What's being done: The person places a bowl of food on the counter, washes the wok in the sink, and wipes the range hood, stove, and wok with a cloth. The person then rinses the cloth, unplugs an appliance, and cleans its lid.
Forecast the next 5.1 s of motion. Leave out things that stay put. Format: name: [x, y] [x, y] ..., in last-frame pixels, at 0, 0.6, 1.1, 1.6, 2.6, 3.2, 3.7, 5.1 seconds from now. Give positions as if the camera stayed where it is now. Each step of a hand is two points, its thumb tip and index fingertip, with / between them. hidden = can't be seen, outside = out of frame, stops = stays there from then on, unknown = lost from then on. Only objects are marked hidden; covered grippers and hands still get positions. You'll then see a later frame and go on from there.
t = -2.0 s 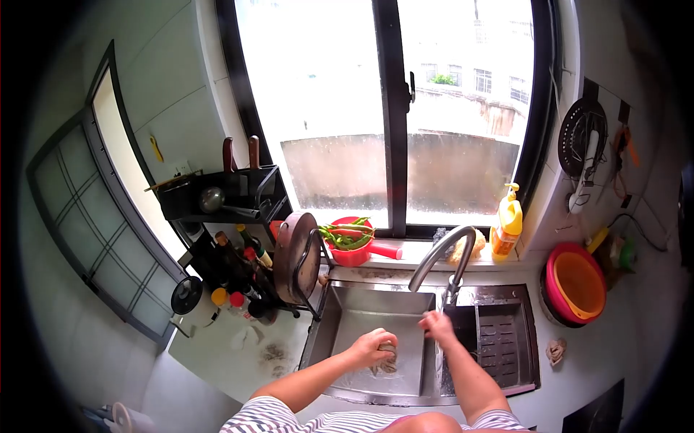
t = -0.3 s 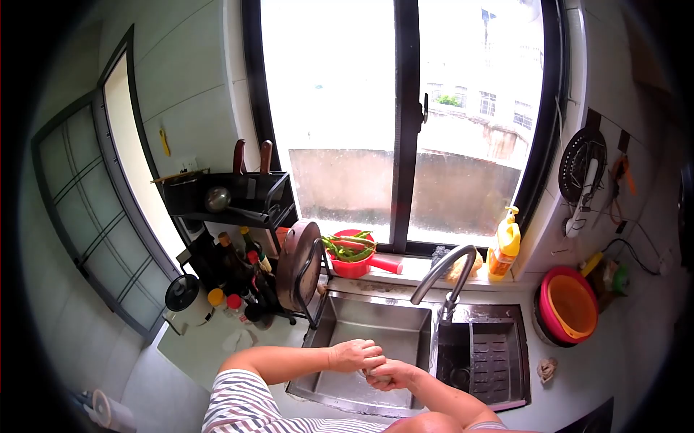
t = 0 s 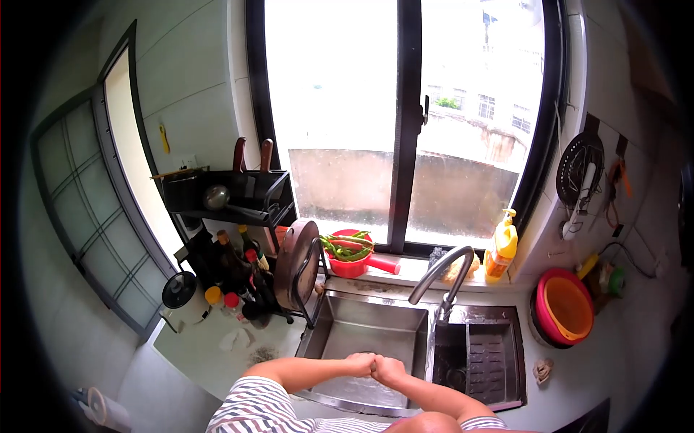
large beige dishcloth: [374, 367] [384, 375] [375, 365] [378, 360] [379, 353] [378, 348] [372, 375] [397, 385]
left hand: [369, 370]/[372, 366] [374, 370]/[393, 364] [374, 362]/[375, 356] [383, 368]/[381, 367] [361, 335]/[372, 340] [340, 333]/[340, 322] [373, 360]/[382, 347] [429, 363]/[433, 360]
right hand: [372, 371]/[378, 366] [380, 372]/[381, 380] [368, 371]/[373, 371] [379, 354]/[382, 351] [392, 352]/[390, 352] [439, 344]/[434, 342] [399, 360]/[399, 359] [414, 307]/[416, 306]

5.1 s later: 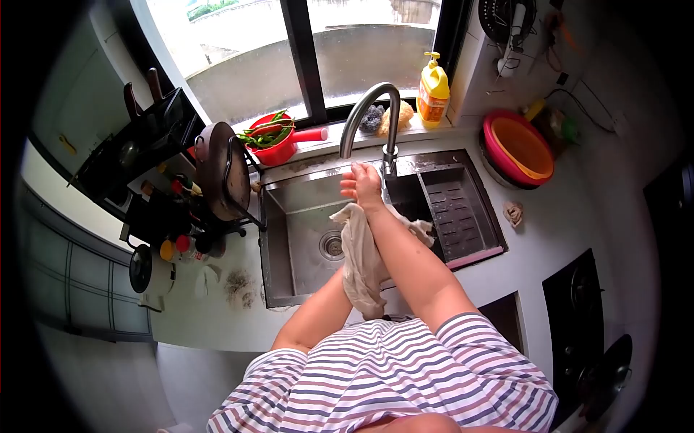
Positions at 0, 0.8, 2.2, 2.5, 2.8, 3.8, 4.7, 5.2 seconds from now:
large beige dishcloth: [363, 254] [341, 205] [355, 256] [333, 268] [239, 329] [252, 258] [328, 315] [504, 272]
left hand: [388, 220]/[391, 215] [347, 181]/[358, 178] [309, 230]/[304, 213] [299, 259]/[301, 247] [200, 315]/[203, 308] [265, 262]/[266, 250] [287, 305]/[288, 298] [309, 329]/[312, 328]
right hand: [352, 164]/[355, 165] [351, 196]/[352, 189] [315, 243]/[316, 235] [325, 285]/[311, 264] [320, 300]/[307, 288] [378, 296]/[373, 288] [347, 318]/[336, 304] [517, 280]/[521, 272]

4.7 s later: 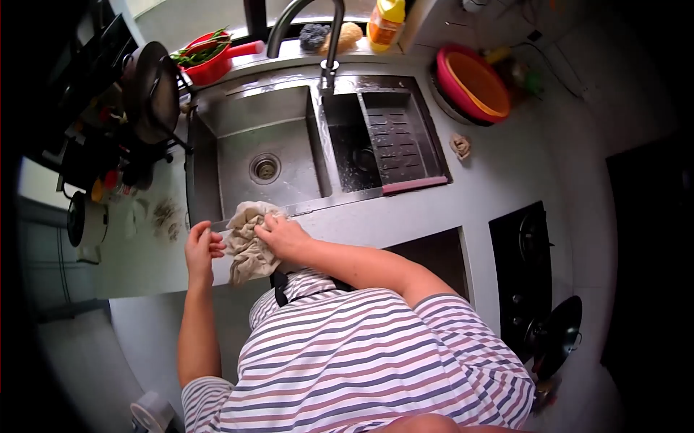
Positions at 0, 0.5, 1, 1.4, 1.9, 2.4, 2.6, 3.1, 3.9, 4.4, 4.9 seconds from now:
large beige dishcloth: [252, 240] [447, 204] [285, 237] [321, 231] [504, 169] [495, 147] [503, 155] [458, 136] [405, 210] hidden hidden
small crumpled brown rag: [460, 146] [460, 146] [460, 146] [460, 146] [460, 146] [460, 146] [467, 155] [472, 187] [467, 155] [467, 155] hidden
left hand: [207, 230]/[209, 223] [232, 257]/[236, 256] [264, 257]/[258, 243] [267, 257]/[260, 235] [370, 219]/[369, 206] [470, 160]/[477, 141] [469, 161]/[475, 155] [475, 183]/[478, 183] [433, 209]/[437, 201] [435, 283]/[448, 270] [414, 411]/[411, 406]
right hand: [272, 243]/[260, 227] [463, 215]/[467, 206] [283, 254]/[284, 249] [339, 232]/[325, 221] [496, 173]/[497, 170] [484, 151]/[483, 147] [507, 153]/[506, 145] [467, 144]/[465, 144] [401, 206]/[405, 197] [397, 365]/[401, 363] [328, 414]/[321, 411]

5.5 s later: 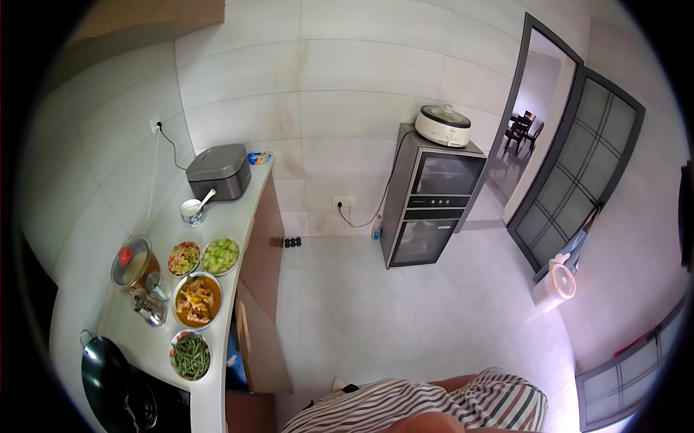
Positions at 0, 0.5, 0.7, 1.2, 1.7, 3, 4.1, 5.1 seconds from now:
black power plug with cord: [339, 205] [339, 205] [339, 205] [339, 205] [339, 205] [348, 244] [360, 239] [360, 239]
left hand: [315, 382]/[317, 386] [308, 351]/[310, 357] [314, 334]/[316, 341] [325, 289]/[329, 297] [318, 239]/[315, 250] [357, 242]/[346, 245] [352, 215]/[347, 222] [373, 269]/[374, 279]
right hand: [407, 382]/[409, 385] [403, 345]/[404, 346] [403, 330]/[403, 330] [387, 250]/[389, 254] [373, 225]/[373, 228] [341, 227]/[343, 229] [416, 107]/[416, 106] [445, 108]/[446, 107]

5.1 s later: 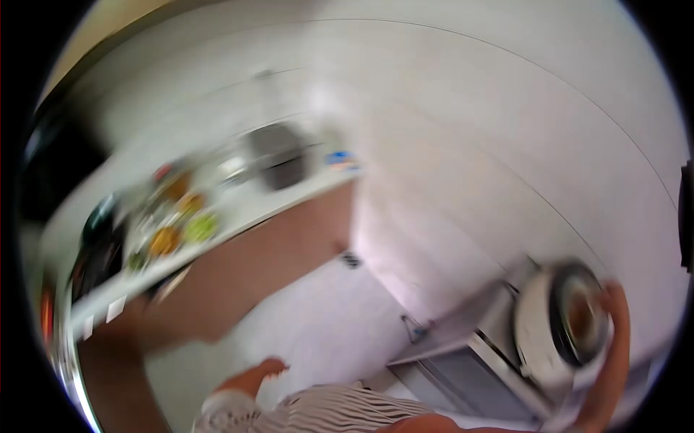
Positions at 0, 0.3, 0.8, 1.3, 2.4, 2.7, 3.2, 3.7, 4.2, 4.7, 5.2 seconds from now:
glass lid with white knob: [583, 314] [477, 332] [89, 225] hidden hidden hidden hidden hidden hidden hidden hidden
left hand: [290, 368]/[283, 373] [245, 392]/[243, 396] outside outside outside unknown
right hand: [597, 294]/[601, 293] [593, 267]/[596, 254] [93, 196]/[88, 186] unknown

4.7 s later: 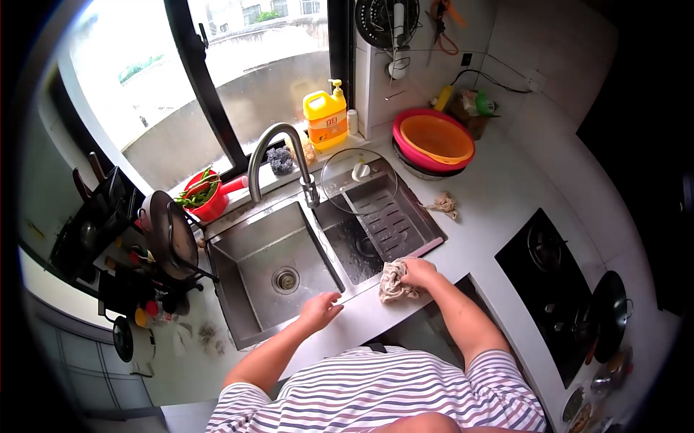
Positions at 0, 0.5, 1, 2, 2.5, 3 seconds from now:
large beige dishcloth: [396, 280] [398, 279] [398, 279] [398, 279] [395, 281] [377, 361]
glass lid with white knob: [359, 180] [363, 181] [364, 129] stops
left hand: [342, 308]/[339, 298] [347, 295]/[343, 286] [338, 292]/[334, 284] [333, 296]/[330, 290] [338, 308]/[338, 301] [390, 360]/[391, 353]
right hand: [404, 274]/[407, 263] [355, 181]/[362, 172] [368, 139]/[377, 131] [367, 139]/[386, 130] [395, 264]/[400, 253] [388, 356]/[388, 355]

